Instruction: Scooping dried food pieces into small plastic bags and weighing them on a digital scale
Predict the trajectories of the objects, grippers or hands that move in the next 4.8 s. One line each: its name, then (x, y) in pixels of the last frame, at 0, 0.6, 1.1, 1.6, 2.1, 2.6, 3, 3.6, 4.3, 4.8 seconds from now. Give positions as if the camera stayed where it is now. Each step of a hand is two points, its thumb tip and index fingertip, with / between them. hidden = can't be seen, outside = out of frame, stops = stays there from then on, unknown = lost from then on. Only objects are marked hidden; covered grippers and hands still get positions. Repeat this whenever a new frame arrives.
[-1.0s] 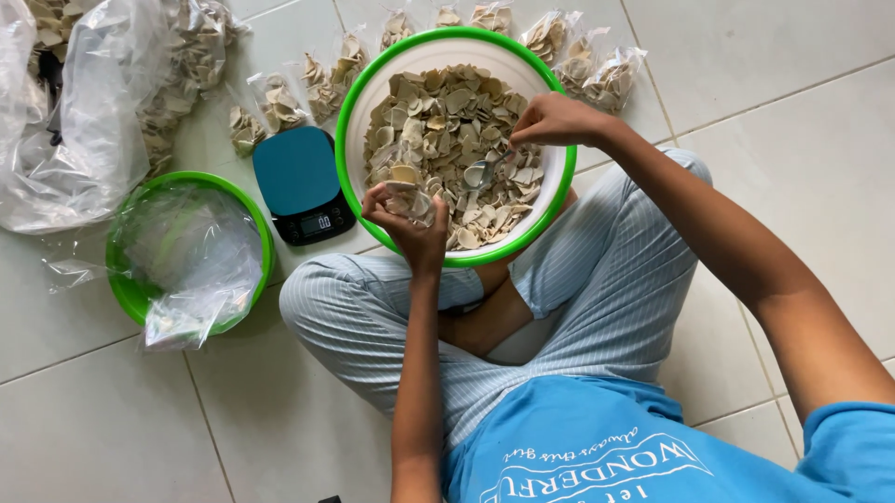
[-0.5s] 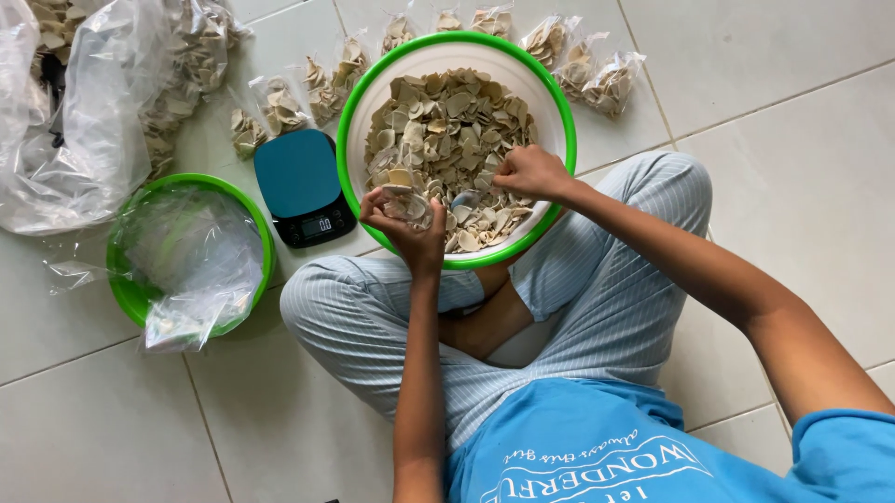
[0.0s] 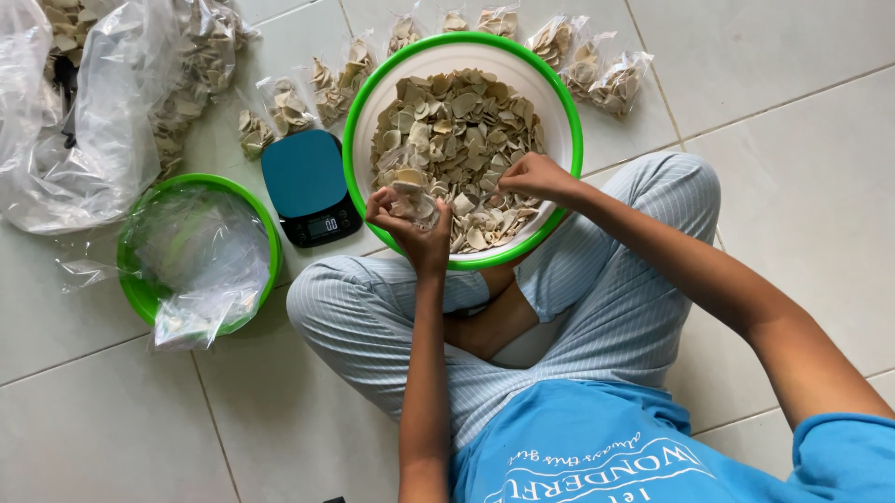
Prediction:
metal spoon: (492, 198) (497, 142) (471, 121) (437, 151) (507, 139) (524, 170) stops
small clear bag of dried chips: (411, 200) (412, 200) (421, 200) (426, 197) (338, 185) (276, 152) (264, 164) (300, 168) stops
left hand: (441, 203)/(382, 193) (432, 208)/(400, 188) (446, 209)/(403, 193) (448, 207)/(400, 173) (376, 181)/(321, 170) (304, 154)/(256, 142) (290, 153)/(241, 154) (322, 176)/(284, 165) (317, 161)/(269, 164) (231, 184)/(235, 165)
right hand: (496, 194)/(497, 199) (521, 121)/(522, 134) (498, 97)/(495, 113) (461, 146)/(458, 147) (540, 147)/(534, 142) (546, 175)/(546, 173) stops

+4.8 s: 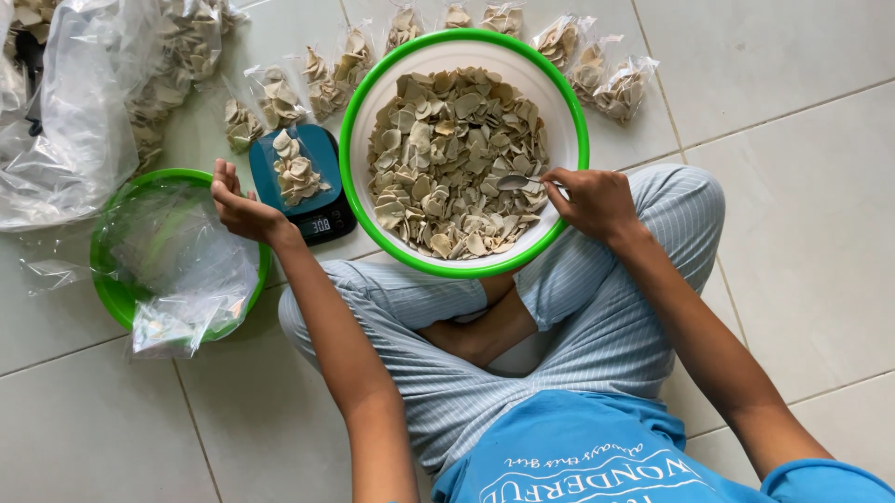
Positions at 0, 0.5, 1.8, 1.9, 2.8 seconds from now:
small clear bag of dried chips: (295, 169) (295, 164) (295, 151) (288, 139) (605, 30)
left hand: (215, 184)/(218, 162) (268, 157)/(258, 144) (284, 161)/(276, 162) (277, 152)/(272, 155) (589, 19)/(588, 31)

